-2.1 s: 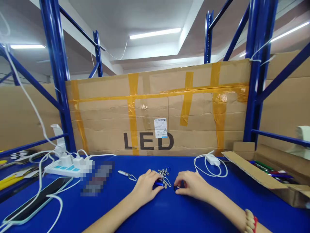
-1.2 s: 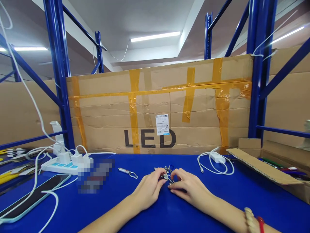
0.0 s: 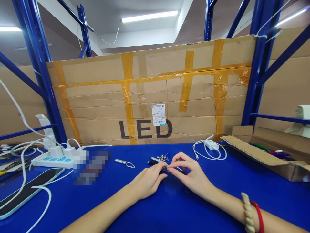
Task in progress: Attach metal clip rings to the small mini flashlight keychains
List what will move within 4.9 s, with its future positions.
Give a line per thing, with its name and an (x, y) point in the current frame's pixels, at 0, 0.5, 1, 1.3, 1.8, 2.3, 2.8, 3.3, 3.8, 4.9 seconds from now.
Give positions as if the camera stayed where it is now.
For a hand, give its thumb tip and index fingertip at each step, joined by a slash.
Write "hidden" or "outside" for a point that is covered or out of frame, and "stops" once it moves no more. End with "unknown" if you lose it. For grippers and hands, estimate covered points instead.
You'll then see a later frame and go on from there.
left hand: (165, 175)/(168, 170) (165, 174)/(169, 170) (165, 175)/(170, 173) (160, 168)/(163, 165) (157, 167)/(159, 163) (162, 172)/(164, 165) (162, 173)/(165, 167) (162, 172)/(165, 168) (164, 173)/(164, 173) (164, 172)/(167, 171)
right hand: (170, 168)/(167, 169) (169, 169)/(169, 169) (171, 178)/(169, 176) (170, 172)/(168, 167) (171, 178)/(164, 169) (169, 178)/(166, 178) (167, 180)/(163, 176) (168, 181)/(166, 181) (166, 182)/(168, 182) (169, 179)/(170, 179)

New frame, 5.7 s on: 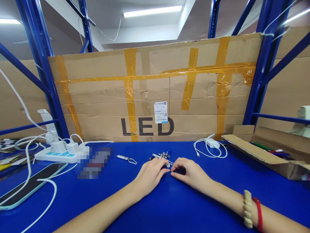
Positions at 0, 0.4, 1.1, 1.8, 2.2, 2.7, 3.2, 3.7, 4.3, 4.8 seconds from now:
left hand: (166, 169)/(168, 166) (168, 170)/(170, 166) (166, 168)/(170, 165) (158, 158)/(158, 161) (162, 161)/(162, 163) (164, 165)/(162, 163) (165, 166)/(162, 162) (164, 165)/(162, 161) (160, 162)/(160, 160) (158, 159)/(161, 158)
right hand: (173, 173)/(171, 172) (175, 161)/(172, 160) (173, 170)/(169, 163) (173, 173)/(169, 163) (170, 177)/(164, 161) (169, 174)/(165, 167) (166, 174)/(166, 171) (162, 171)/(166, 167) (158, 156)/(160, 155) (166, 149)/(163, 154)

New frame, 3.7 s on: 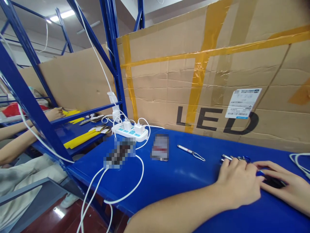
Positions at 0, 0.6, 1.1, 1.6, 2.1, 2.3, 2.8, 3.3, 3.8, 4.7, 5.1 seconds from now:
blue mini flashlight: (260, 174) hidden hidden hidden (268, 182) (267, 181) (263, 179) (269, 179) (262, 173) (271, 177) (272, 180)
metal clip ring with end cap: (258, 173) (258, 173) (258, 173) (258, 173) (262, 175) (263, 177) (261, 175) (275, 178) (271, 175) (281, 179) (277, 179)
left hand: (264, 179)/(251, 171) (256, 174)/(251, 169) (249, 167)/(253, 167) (253, 166)/(252, 167) (273, 185)/(270, 182) (273, 185)/(270, 181) (270, 182)/(269, 180) (276, 181)/(278, 182) (265, 176)/(265, 174) (275, 181)/(280, 178) (275, 181)/(277, 179)
right hand: (253, 182)/(252, 177) (259, 167)/(257, 165) (291, 164)/(270, 167) (266, 175)/(251, 161) (271, 174)/(258, 169) (268, 175)/(255, 170) (269, 175)/(260, 173) (276, 176)/(272, 174) (285, 182)/(278, 174) (295, 177)/(274, 166) (294, 182)/(271, 167)

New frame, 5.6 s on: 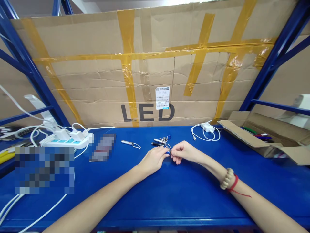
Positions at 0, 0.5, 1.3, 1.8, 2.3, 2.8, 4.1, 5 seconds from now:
left hand: (167, 154)/(168, 157) (165, 152)/(169, 152) (164, 148)/(169, 146) (167, 152)/(170, 153) (166, 151)/(169, 152) (166, 152)/(168, 151) (165, 148)/(169, 146) (167, 152)/(169, 154)
right hand: (169, 153)/(171, 158) (170, 150)/(172, 159) (171, 147)/(169, 146) (170, 151)/(172, 151) (169, 150)/(171, 151) (168, 149)/(172, 153) (168, 146)/(169, 145) (172, 150)/(172, 152)

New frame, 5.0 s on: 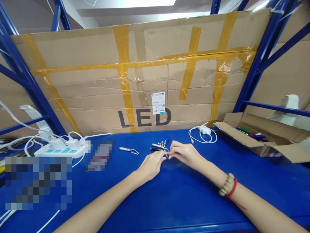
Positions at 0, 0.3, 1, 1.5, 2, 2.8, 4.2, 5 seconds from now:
left hand: (165, 156)/(168, 158) (165, 158)/(167, 159) (165, 157)/(165, 159) (164, 154)/(169, 152) (163, 152)/(166, 148) (163, 156)/(167, 156) (163, 153)/(167, 152) (164, 157)/(167, 157)
right hand: (170, 154)/(170, 157) (169, 157)/(171, 157) (166, 157)/(174, 158) (165, 152)/(172, 155) (169, 151)/(166, 148) (168, 155)/(169, 155) (167, 155)/(168, 150) (171, 154)/(168, 154)

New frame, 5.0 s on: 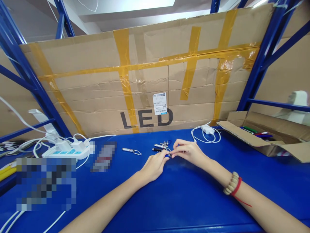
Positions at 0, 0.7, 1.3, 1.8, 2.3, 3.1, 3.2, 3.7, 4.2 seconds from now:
left hand: (167, 157)/(169, 158) (166, 157)/(167, 158) (167, 156)/(170, 153) (166, 155)/(168, 150) (166, 156)/(169, 153) (168, 159)/(168, 161) (168, 159)/(169, 160) (169, 158)/(172, 154) (169, 159)/(171, 158)

